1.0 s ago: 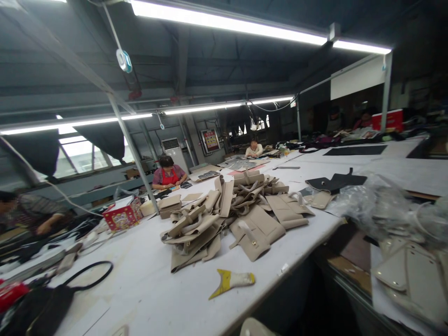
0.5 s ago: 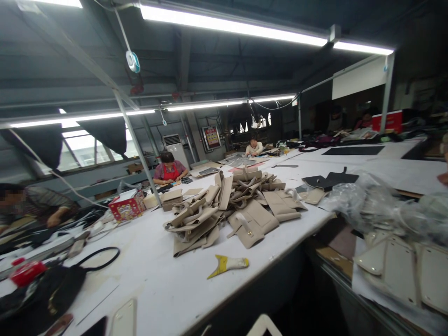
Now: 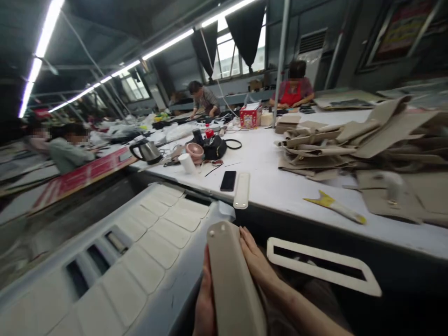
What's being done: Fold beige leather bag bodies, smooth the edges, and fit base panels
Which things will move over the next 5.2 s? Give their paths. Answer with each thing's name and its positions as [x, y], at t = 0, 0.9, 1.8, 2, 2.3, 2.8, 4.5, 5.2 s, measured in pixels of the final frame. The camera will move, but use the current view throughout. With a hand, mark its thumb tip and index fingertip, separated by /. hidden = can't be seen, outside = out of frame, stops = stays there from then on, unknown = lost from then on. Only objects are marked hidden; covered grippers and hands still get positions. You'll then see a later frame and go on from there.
beige leather bag with studded base: [232, 280] [250, 291] [258, 281] [258, 281] [259, 285] [263, 282] [229, 304] [228, 297]
right hand: [239, 235]/[235, 228] [256, 261]/[254, 275] [264, 244]/[266, 260] [264, 244]/[267, 261] [266, 246]/[268, 263] [267, 250]/[267, 258] [247, 269]/[244, 265] [231, 261]/[235, 271]

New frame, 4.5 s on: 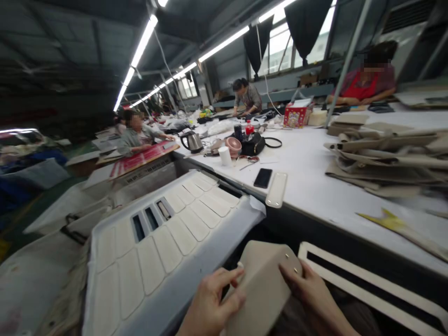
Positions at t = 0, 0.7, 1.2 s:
beige leather bag with studded base: [260, 285] [261, 277] [274, 276]
left hand: [245, 300]/[249, 275] [253, 256]/[253, 249] [258, 238]/[255, 224]
right hand: [281, 262]/[277, 258] [267, 248]/[270, 259] [281, 247]/[284, 264]

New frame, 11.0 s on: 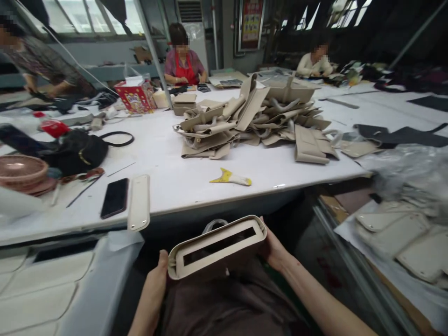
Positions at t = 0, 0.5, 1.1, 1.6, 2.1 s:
left hand: [175, 249]/[181, 263] [178, 259]/[176, 279] [177, 259]/[175, 281] [173, 260]/[172, 277] [172, 255]/[168, 278]
right hand: [260, 217]/[248, 229] [254, 226]/[253, 238] [255, 226]/[263, 237] [257, 225]/[266, 235] [257, 220]/[264, 235]

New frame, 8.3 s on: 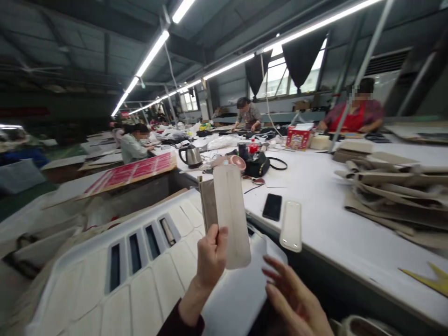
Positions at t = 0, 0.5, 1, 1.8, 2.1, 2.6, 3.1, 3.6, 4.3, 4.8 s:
beige leather bag body with handle: [367, 328] [367, 328] [367, 328] outside outside outside outside outside outside outside
cream base panel with attached beige lining: [228, 217] outside outside outside outside outside outside outside outside outside
left hand: [225, 231]/[221, 245] outside outside outside outside outside [350, 326]/[357, 326] unknown
right hand: [267, 282]/[265, 261] outside outside outside outside outside outside outside outside outside

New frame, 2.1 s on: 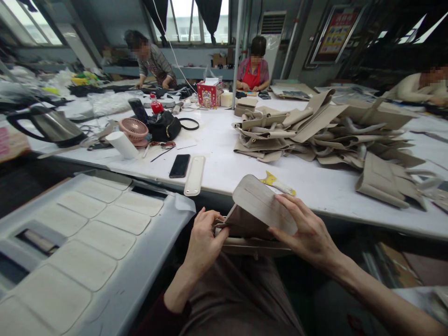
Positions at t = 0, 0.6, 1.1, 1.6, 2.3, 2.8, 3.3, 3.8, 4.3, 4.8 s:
beige leather bag body with handle: [255, 245] [253, 245] [242, 243] [243, 245] [243, 247] [250, 246] [251, 245] [255, 246] stops
cream slotted oblong frame: [253, 241] [252, 241] [244, 239] hidden hidden hidden hidden hidden hidden hidden
cream base panel with attached beige lining: [260, 208] [259, 207] [248, 215] [248, 205] [249, 231] [256, 230] [258, 231] [259, 233] stops
left hand: [228, 226]/[225, 224] [228, 224]/[225, 221] [207, 224]/[217, 221] unknown
right hand: [274, 225]/[276, 197] [272, 224]/[275, 196] [263, 227]/[258, 204] [263, 221]/[258, 193] [267, 240]/[249, 218] [259, 239]/[245, 228] [245, 236]/[242, 236] [236, 244]/[227, 234] stops

